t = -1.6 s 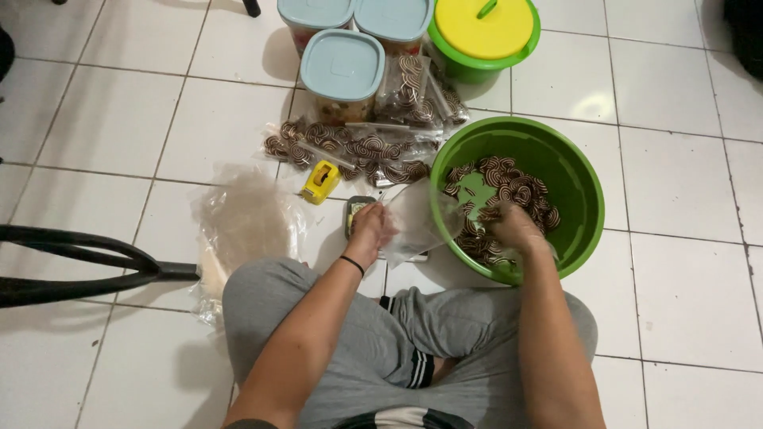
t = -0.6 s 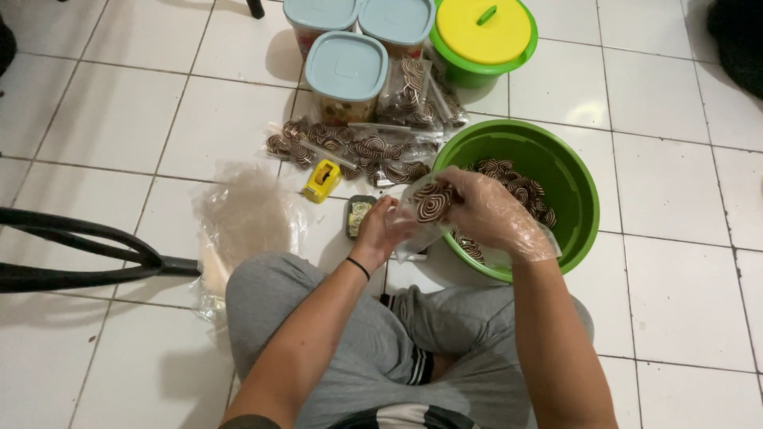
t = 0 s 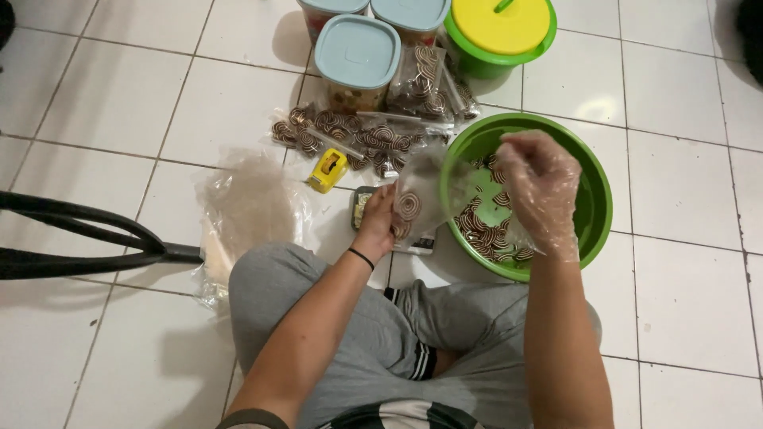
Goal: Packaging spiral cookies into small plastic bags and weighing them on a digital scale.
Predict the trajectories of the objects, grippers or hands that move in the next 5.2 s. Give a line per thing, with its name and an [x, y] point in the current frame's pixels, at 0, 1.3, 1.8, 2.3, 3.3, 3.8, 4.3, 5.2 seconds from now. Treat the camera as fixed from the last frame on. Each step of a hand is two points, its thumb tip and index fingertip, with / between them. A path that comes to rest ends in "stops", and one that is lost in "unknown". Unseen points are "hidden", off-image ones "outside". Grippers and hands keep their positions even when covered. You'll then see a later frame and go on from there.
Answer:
clear plastic bag for cookies: [423, 197] [426, 200] [422, 200] [436, 195] [424, 182] [423, 186] [433, 204] [416, 216]
handful of spiral cookies: hidden [502, 203] [431, 176] [400, 185] hidden hidden hidden hidden
left hand: [395, 185]/[399, 192] [394, 182]/[400, 190] [403, 179]/[398, 184] [408, 184]/[403, 180] [415, 193]/[414, 194] [414, 202]/[414, 200] [422, 204]/[421, 203] [400, 188]/[391, 199]
right hand: [505, 146]/[501, 137] [500, 199]/[503, 194] [435, 174]/[430, 160] [528, 174]/[534, 163] [464, 177]/[457, 180] [464, 206]/[474, 194] [464, 197]/[452, 208] [430, 229]/[429, 228]

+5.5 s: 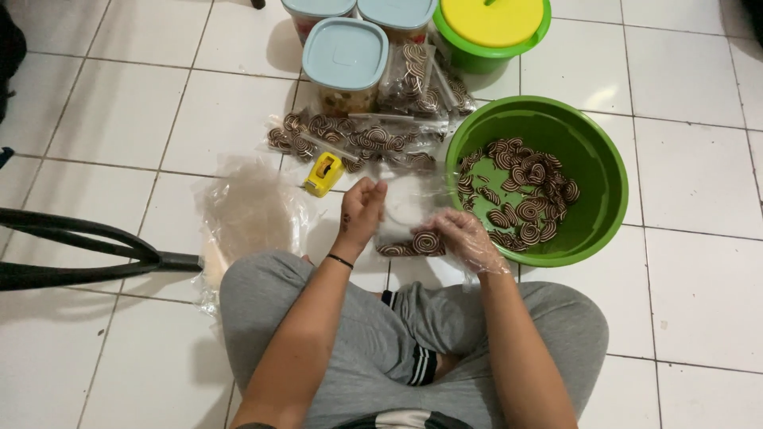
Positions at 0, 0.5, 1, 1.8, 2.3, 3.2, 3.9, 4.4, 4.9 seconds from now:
clear plastic bag for cookies: [411, 217] [418, 200] [421, 197] [413, 180] [404, 188] [408, 189] [404, 188] [402, 183] [403, 203]
left hand: [385, 181]/[381, 203] [397, 189]/[405, 212] [418, 217]/[416, 210] [396, 186]/[393, 186] [377, 184]/[365, 169] [386, 222]/[378, 218] [388, 217]/[381, 223] [400, 181]/[396, 195] [386, 183]/[392, 195]
right hand: [435, 218]/[428, 227] [449, 202]/[440, 212] [444, 202]/[442, 201] [465, 199]/[466, 199] [461, 202]/[460, 203] [442, 213]/[443, 209] [416, 174]/[430, 157] [424, 197]/[435, 188] [469, 188]/[469, 187]

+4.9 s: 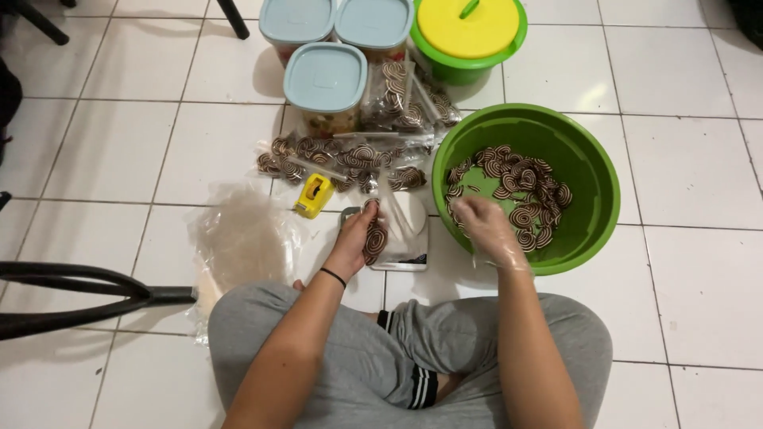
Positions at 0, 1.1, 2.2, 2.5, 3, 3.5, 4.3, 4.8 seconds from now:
clear plastic bag for cookies: [391, 223] [388, 237] [392, 239] [392, 238] [407, 231] [401, 232] [404, 224] [432, 210]
left hand: [373, 204]/[380, 216] [401, 218]/[396, 231] [399, 217]/[391, 223] [391, 216]/[385, 222] [406, 215]/[392, 228] [400, 218]/[398, 241] [374, 203]/[374, 219] [412, 234]/[383, 188]
right hand: [454, 205]/[455, 204] [463, 236]/[473, 239] [425, 219]/[426, 210] [403, 250]/[409, 243] [408, 235]/[410, 235] [431, 222]/[413, 199] [398, 239]/[418, 208] [466, 196]/[464, 198]

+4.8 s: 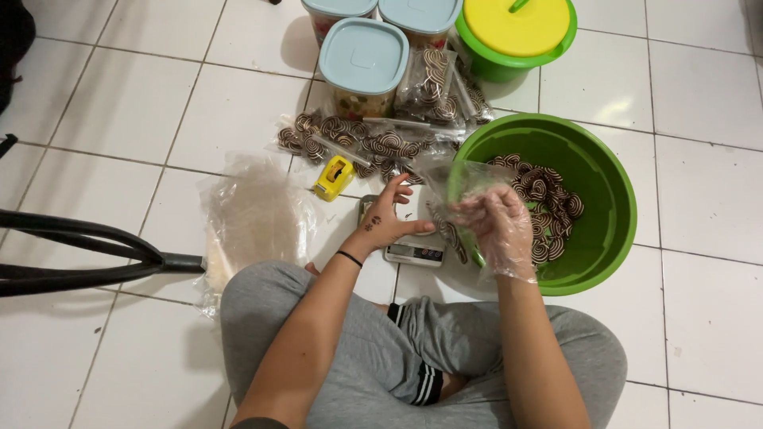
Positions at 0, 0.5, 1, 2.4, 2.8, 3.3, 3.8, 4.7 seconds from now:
clear plastic bag for cookies: [457, 205] [417, 186] [421, 196] [420, 203] [418, 204] [418, 205] [417, 206] [489, 200]
left hand: [432, 227]/[405, 176] [409, 196]/[408, 197] [414, 202]/[413, 203] [397, 202]/[392, 202] [395, 203]/[391, 205] [396, 210]/[391, 211] [397, 212]/[390, 208] [468, 222]/[464, 209]
right hand: [495, 194]/[492, 196] [449, 216]/[472, 188] [467, 236]/[471, 207] [458, 214]/[457, 206] [436, 226]/[446, 209] [431, 222]/[452, 206] [436, 216]/[440, 214] [485, 238]/[488, 216]

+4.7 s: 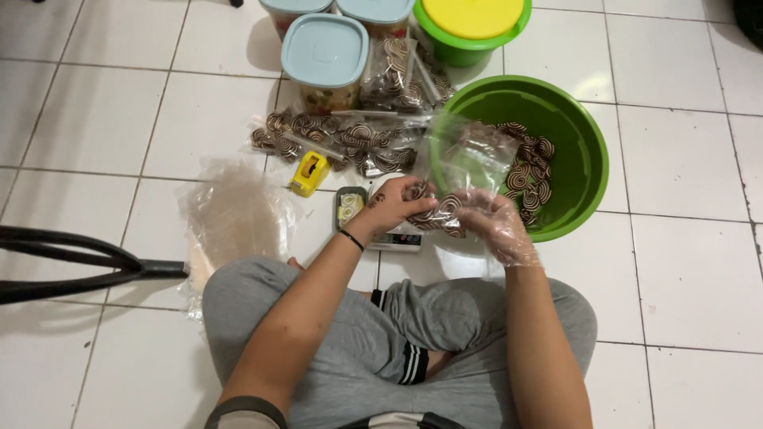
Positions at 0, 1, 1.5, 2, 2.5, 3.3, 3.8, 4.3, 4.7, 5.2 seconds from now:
clear plastic bag for cookies: [457, 181] [486, 169] [486, 172] [473, 158] [411, 179] [396, 177] [391, 174] [391, 172] [391, 176] [398, 178]
left hand: [438, 204]/[435, 192] [468, 189]/[460, 180] [454, 139]/[459, 157] [444, 164]/[443, 169] [397, 194]/[396, 188] [375, 168]/[351, 148] [373, 194]/[371, 189] stops
right hand: [454, 218]/[456, 197] [482, 187]/[483, 181] [499, 177]/[495, 169] [472, 172]/[469, 165] [437, 198]/[438, 181] [445, 193]/[446, 186] [440, 199]/[441, 194] [424, 209]/[418, 197] [405, 221]/[404, 192] [411, 212]/[417, 187]

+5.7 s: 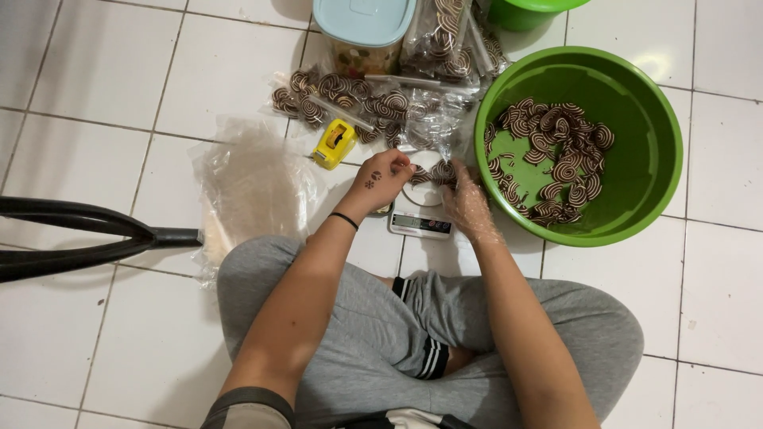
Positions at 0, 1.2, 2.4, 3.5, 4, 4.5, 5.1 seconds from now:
clear plastic bag for cookies: [433, 150] [399, 136] [436, 219] [435, 198] [334, 112] [357, 107] [367, 111]
left hand: [413, 170]/[409, 166] [380, 140]/[392, 155] [445, 190]/[417, 204] [407, 162]/[410, 179] [286, 100]/[306, 119] [303, 88]/[322, 104] [315, 91]/[331, 105]
right hand: [442, 188]/[451, 159] [396, 214]/[397, 181] [427, 211]/[445, 221] [485, 187]/[494, 196] [491, 201]/[495, 180] [398, 186]/[400, 182] [387, 182]/[396, 173]

